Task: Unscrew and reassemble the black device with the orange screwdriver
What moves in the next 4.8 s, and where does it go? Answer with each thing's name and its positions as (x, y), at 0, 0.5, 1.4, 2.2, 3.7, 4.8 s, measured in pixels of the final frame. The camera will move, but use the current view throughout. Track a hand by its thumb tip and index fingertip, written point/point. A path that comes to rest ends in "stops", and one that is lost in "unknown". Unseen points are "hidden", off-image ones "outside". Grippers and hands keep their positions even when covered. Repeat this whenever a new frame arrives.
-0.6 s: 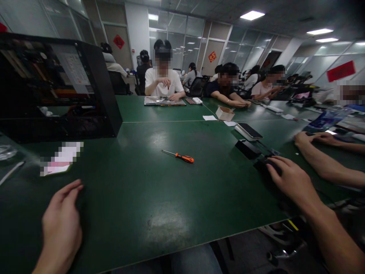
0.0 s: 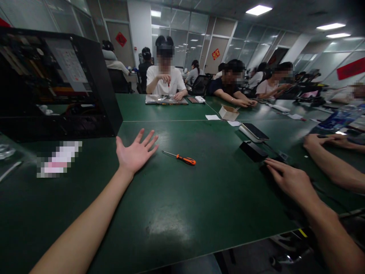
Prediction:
orange and black screwdriver: (182, 158) (182, 158) (182, 158) (182, 158) (206, 149) (203, 152)
small black box-shaped device: (253, 151) (253, 151) (253, 151) (190, 160) (177, 173) (177, 174)
left hand: (119, 132)/(145, 130) (138, 135)/(156, 131) (148, 137)/(163, 144) (174, 169)/(172, 153) (182, 177)/(184, 167) (182, 176)/(184, 168)
right hand: (268, 167)/(264, 162) (269, 166)/(265, 162) (191, 186)/(183, 180) (193, 168)/(197, 161) (213, 137)/(211, 137) (208, 144)/(208, 141)

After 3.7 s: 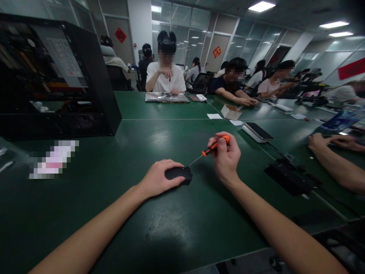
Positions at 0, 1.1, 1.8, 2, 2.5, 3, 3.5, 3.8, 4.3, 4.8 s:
orange and black screwdriver: (210, 150) (206, 153) (208, 153) (208, 153) (209, 153) (209, 153) (208, 154) (206, 156) (204, 155) (202, 151)
right hand: (219, 138)/(215, 137) (213, 145)/(213, 142) (214, 144)/(215, 141) (214, 144)/(215, 142) (214, 145)/(216, 142) (214, 146)/(215, 142) (212, 148)/(213, 142) (208, 153)/(212, 139) (212, 154)/(210, 147) (211, 152)/(216, 136)

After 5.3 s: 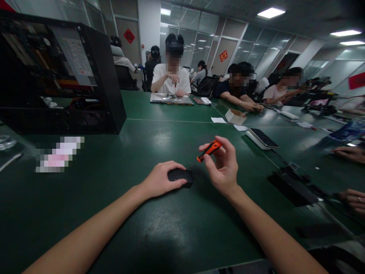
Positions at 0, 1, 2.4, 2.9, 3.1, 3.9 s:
orange and black screwdriver: (205, 155) (198, 154) (195, 166) (197, 159) (196, 159) (186, 162)
left hand: (186, 181)/(187, 172) (186, 182)/(187, 172) (183, 182)/(185, 176) (182, 178)/(183, 178) (184, 185)/(181, 179) (183, 189)/(182, 173)
right hand: (204, 158)/(214, 139) (195, 162)/(205, 136) (188, 174)/(206, 157) (190, 166)/(207, 144) (190, 166)/(205, 144) (186, 168)/(183, 172)

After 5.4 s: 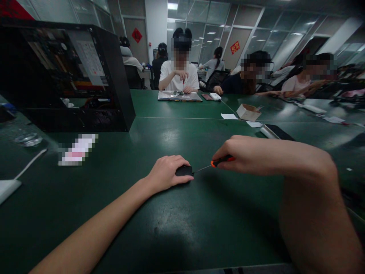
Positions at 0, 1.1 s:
left hand: (193, 179)/(189, 168) (186, 172)/(184, 160)

